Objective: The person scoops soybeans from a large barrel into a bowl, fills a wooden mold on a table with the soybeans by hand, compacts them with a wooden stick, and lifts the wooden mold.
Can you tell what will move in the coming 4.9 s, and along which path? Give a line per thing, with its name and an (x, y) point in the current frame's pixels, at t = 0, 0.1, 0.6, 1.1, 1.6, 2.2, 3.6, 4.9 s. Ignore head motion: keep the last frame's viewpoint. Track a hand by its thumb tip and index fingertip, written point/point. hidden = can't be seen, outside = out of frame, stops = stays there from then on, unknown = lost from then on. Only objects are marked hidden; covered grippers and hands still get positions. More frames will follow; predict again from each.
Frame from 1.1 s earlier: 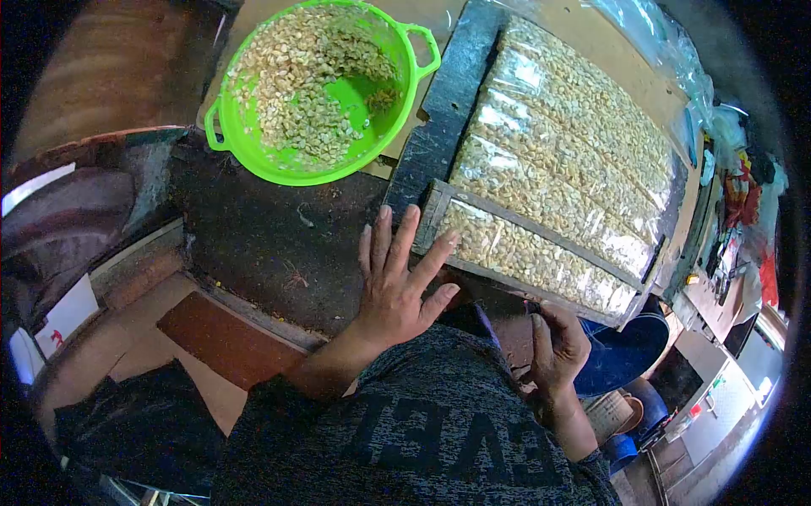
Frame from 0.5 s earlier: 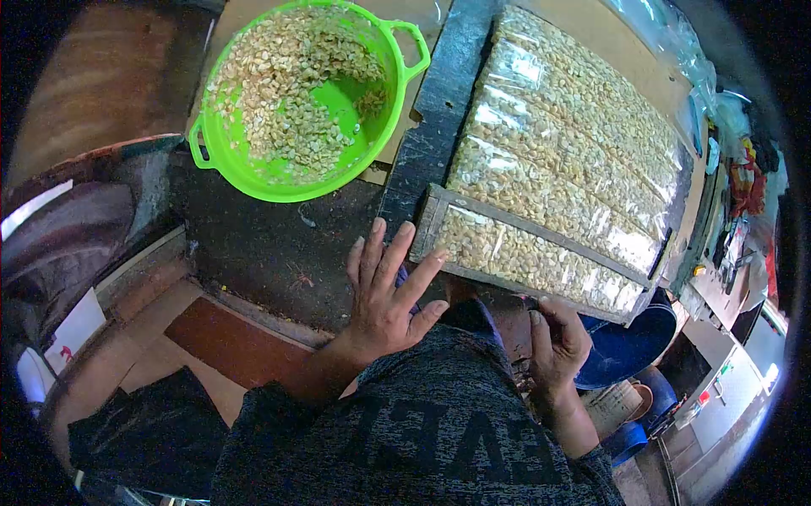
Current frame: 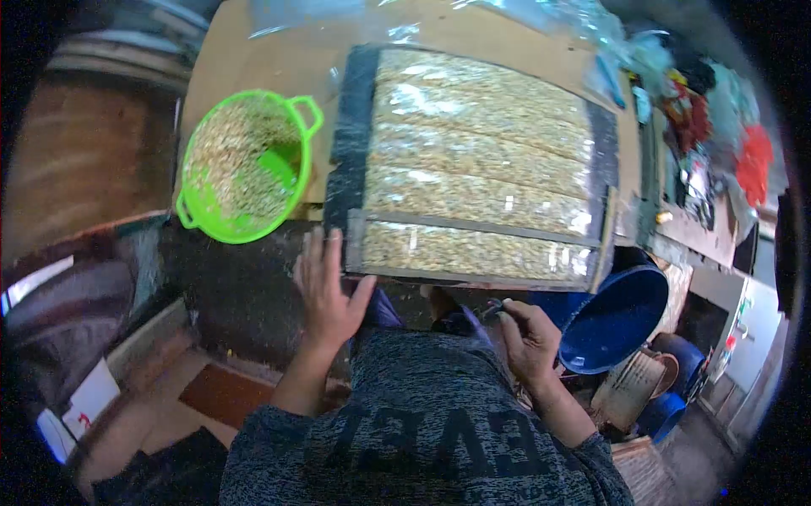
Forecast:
small dark piercing tool: (495, 306) (515, 313) (594, 290) (606, 295) (601, 307) (640, 256) hidden hidden
left hand: (372, 277)/(333, 231) (375, 280)/(337, 234) (453, 311)/(451, 263) (554, 305)/(570, 264) (560, 311)/(573, 274) (451, 332)/(445, 292) (365, 296)/(330, 267) (359, 270)/(339, 246)
right hand: (504, 316)/(510, 304) (523, 321)/(529, 310) (596, 299)/(602, 291) (605, 305)/(611, 297) (604, 317)/(610, 310) (642, 259)/(642, 257) (611, 281)/(611, 277) (591, 286)/(594, 277)

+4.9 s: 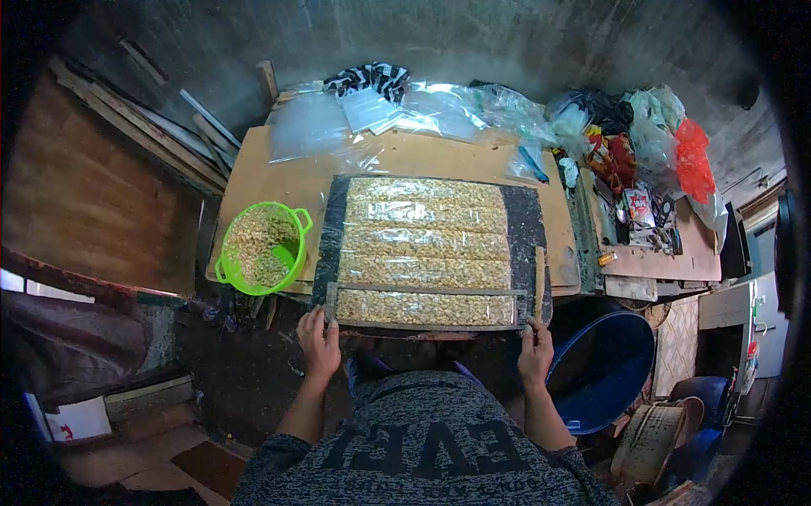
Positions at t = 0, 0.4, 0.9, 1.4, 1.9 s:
rectangular wooden mold frame: (427, 307) (425, 309) (425, 309) (421, 354) (420, 339)
left hand: (334, 324)/(322, 308) (334, 322)/(321, 307) (329, 325)/(315, 309) (330, 368)/(320, 351) (328, 351)/(320, 334)
right hand: (528, 328)/(532, 321) (523, 325)/(526, 314) (532, 328)/(536, 315) (524, 370)/(527, 358) (517, 358)/(523, 345)

